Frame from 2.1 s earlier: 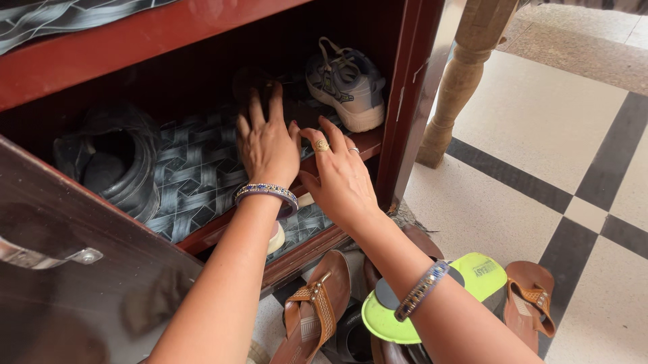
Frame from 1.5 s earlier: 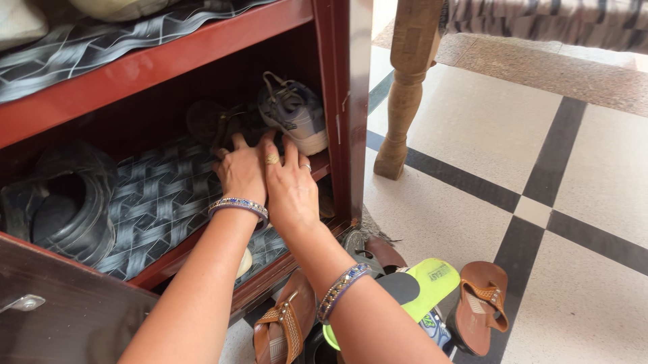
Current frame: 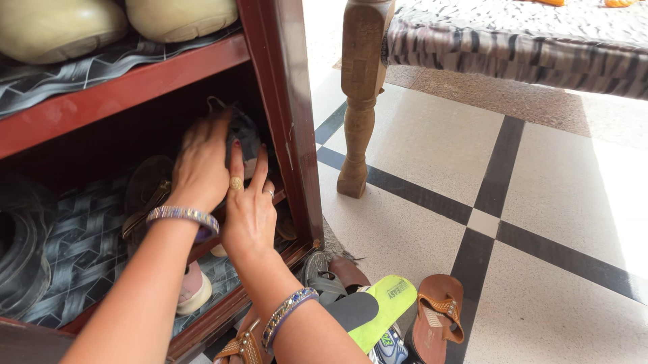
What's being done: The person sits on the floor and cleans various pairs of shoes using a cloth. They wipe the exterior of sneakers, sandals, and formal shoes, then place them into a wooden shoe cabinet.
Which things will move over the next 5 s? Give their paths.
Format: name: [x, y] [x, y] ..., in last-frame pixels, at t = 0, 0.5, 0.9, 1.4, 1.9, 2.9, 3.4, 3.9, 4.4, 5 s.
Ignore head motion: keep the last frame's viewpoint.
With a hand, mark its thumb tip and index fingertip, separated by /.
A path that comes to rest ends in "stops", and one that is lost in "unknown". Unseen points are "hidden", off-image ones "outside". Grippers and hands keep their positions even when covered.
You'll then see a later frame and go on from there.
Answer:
blue and white sneaker: [241, 136] [206, 171] [235, 223] [246, 232] [246, 245] [482, 361] outside stops
dark flip-flop with gold strap: [148, 202] [148, 202] [148, 202] [148, 202] [174, 230] [455, 323] [476, 323] stops
black leather loafer: [20, 253] [20, 253] [20, 253] [20, 253] [20, 253] [20, 253] [20, 253] [20, 253] outside [45, 226]
left hand: [228, 146]/[226, 109] [223, 216]/[206, 186] [233, 281]/[202, 226] [197, 262]/[193, 237] [186, 282]/[191, 259] outside/[443, 363] outside/[427, 343] [250, 274]/[249, 254] [136, 207]/[77, 190] [121, 238]/[106, 227]
right hand: [241, 214]/[239, 139] [214, 263]/[226, 189] [231, 294]/[219, 245] [239, 301]/[217, 258] [238, 302]/[238, 284] outside outside/[442, 354] [281, 314]/[276, 294] [179, 256]/[182, 238] [205, 243]/[196, 217]

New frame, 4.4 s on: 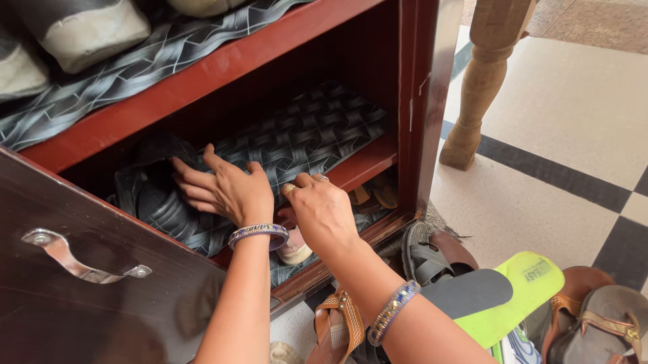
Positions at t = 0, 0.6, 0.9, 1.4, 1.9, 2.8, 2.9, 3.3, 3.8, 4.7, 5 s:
black leather loafer: [160, 192] [185, 175] [240, 157] [248, 157] [270, 164] [493, 231] [502, 232] [504, 242] stops
left hand: [249, 163]/[206, 146] [234, 191]/[222, 181] [285, 152]/[271, 137] [275, 207]/[265, 175] [285, 230]/[279, 195] [421, 309]/[440, 271] [441, 298]/[451, 262] [453, 276]/[457, 250] [264, 155]/[242, 134] [193, 199]/[176, 189] [186, 196]/[169, 188]
right hand: [285, 209]/[287, 193] [303, 200]/[296, 176] [312, 205]/[299, 151] [300, 201]/[293, 149] [295, 244]/[306, 150] [434, 319]/[447, 251] [450, 309]/[455, 242] [454, 294]/[453, 227] [307, 226]/[294, 180] [290, 211]/[283, 197] [291, 211]/[285, 198]

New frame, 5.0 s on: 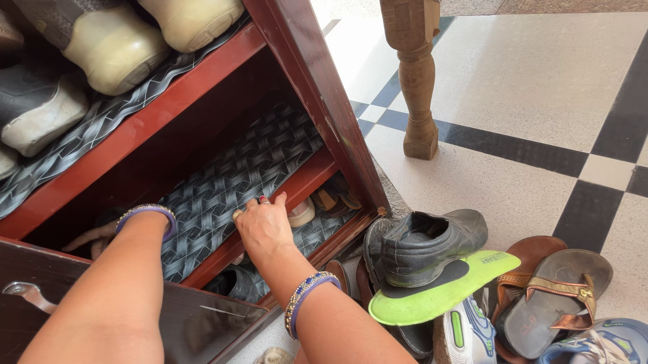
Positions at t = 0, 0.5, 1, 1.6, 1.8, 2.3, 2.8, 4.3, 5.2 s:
dusty black leather loafer: [106, 227] [174, 228] [187, 195] [320, 226] [374, 236] [383, 228] stops
beige cleaning cloth: [274, 357] [274, 357] [274, 357] [274, 357] [274, 357] [274, 357] outside [179, 210] [253, 170]
left hand: [165, 231]/[151, 225] [173, 195]/[161, 189] [234, 209]/[200, 200] [348, 360]/[342, 351] [382, 352]/[387, 331] [325, 324]/[321, 295] outside/[277, 352] [156, 212]/[120, 193] [245, 175]/[248, 151]
right hand: [251, 231]/[246, 219] [253, 232]/[245, 219] [253, 239]/[243, 209] [362, 357]/[326, 325] [413, 342]/[396, 300] [391, 332]/[379, 259] [331, 322]/[321, 255] [240, 234]/[236, 211] [250, 254]/[242, 228]

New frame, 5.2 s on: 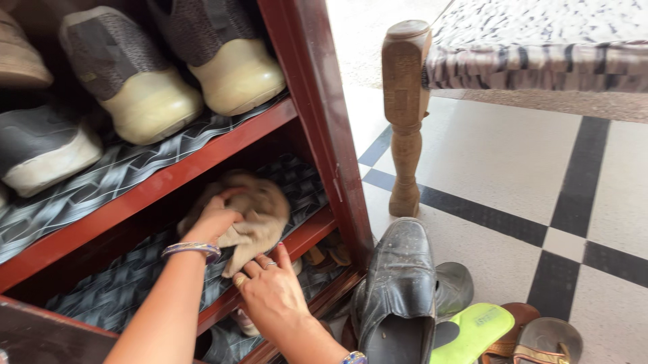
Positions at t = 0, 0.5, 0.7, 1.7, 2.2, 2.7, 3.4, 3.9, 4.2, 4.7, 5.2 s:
beige cleaning cloth: [248, 214] [233, 194] [285, 214] [310, 302] [222, 285] [259, 195] [258, 196] [237, 207] [234, 213] [134, 268] [238, 322]
black and grey patterned shelf liner: [152, 268] [152, 268] [152, 268] [213, 252] [144, 259] [113, 270] [122, 275] [122, 276] [123, 276] [130, 267] [130, 276]
left hand: [236, 218]/[241, 193] [244, 204]/[233, 203] [258, 232]/[272, 209] [253, 273]/[248, 265] [139, 296]/[137, 289] [146, 284]/[127, 280] [158, 287]/[134, 283] [163, 286]/[140, 282] [164, 287]/[135, 283] [162, 293]/[123, 285] [204, 288]/[200, 245]
right hand: [247, 309]/[240, 279] [243, 318]/[237, 280] [261, 307]/[263, 282] [313, 314]/[329, 271] [280, 306]/[286, 241] [292, 201]/[296, 194] [279, 190]/[286, 164] [240, 197]/[238, 192] [248, 212]/[242, 207] [289, 275]/[248, 269] [383, 288]/[361, 287]

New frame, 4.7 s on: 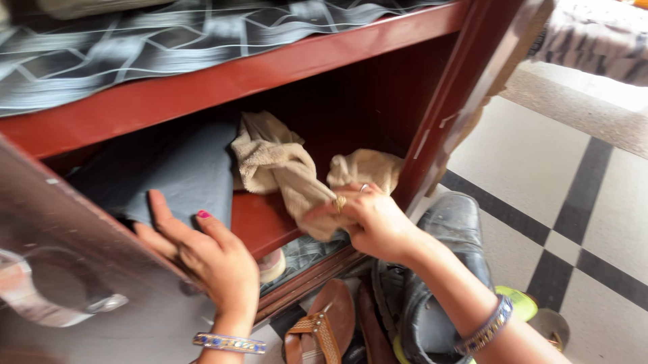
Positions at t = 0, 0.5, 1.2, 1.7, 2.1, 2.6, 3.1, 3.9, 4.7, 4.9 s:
beige cleaning cloth: [304, 177] [453, 285] [457, 283] [444, 285] [422, 235] [242, 204] [284, 131] [154, 181] [300, 215] [287, 245]
black and grey patterned shelf liner: [167, 177] [175, 188] [162, 187] [227, 157] [232, 163] stops
left hand: [201, 217]/[154, 197] [258, 223]/[277, 170] [229, 181]/[228, 207] [324, 212]/[324, 212] [404, 277]/[394, 196] [288, 204]/[251, 157] [298, 143]/[299, 135] [192, 168]/[188, 162] [280, 254]/[300, 240] [258, 272]/[274, 273]
right hand: [357, 229]/[312, 212] [488, 264]/[458, 258] [500, 278]/[458, 265] [485, 279]/[441, 267] [408, 220]/[375, 191] [305, 191]/[302, 168] [299, 191]/[300, 172] [289, 200]/[302, 166] [288, 202]/[297, 168] [282, 204]/[298, 157]

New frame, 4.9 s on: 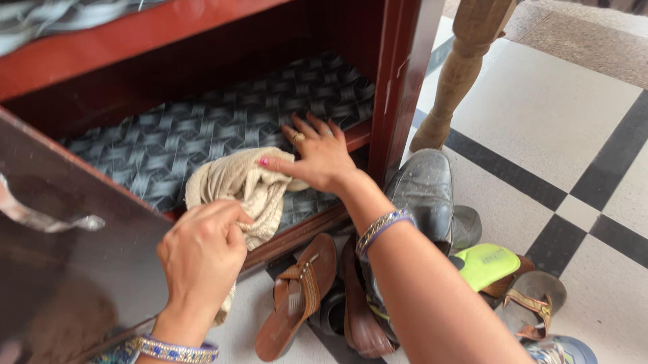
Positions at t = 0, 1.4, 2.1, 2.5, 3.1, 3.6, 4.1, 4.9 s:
black leather loafer: [465, 226] [465, 226] [465, 226] [465, 226] [451, 242] [510, 239] [495, 283] [491, 270]
dusty black leather loafer: [420, 207] [433, 241] [406, 253] [378, 272] [355, 275] [368, 263] [386, 265] [368, 245]
beige cleaning cloth: [241, 194] [237, 350] [237, 350] [237, 350] hidden hidden hidden hidden
left hand: [228, 221]/[244, 224] [383, 324]/[407, 270] [379, 349]/[374, 336] [373, 352]/[357, 322] [342, 352]/[328, 330] [347, 342]/[333, 331] [368, 339]/[362, 317] [353, 337]/[348, 321]
right hand: [265, 167]/[288, 125] [408, 336]/[410, 308] [467, 311]/[476, 277] [436, 309]/[453, 270] [413, 280]/[439, 232] [476, 331]/[484, 310] [497, 343]/[494, 316] outside

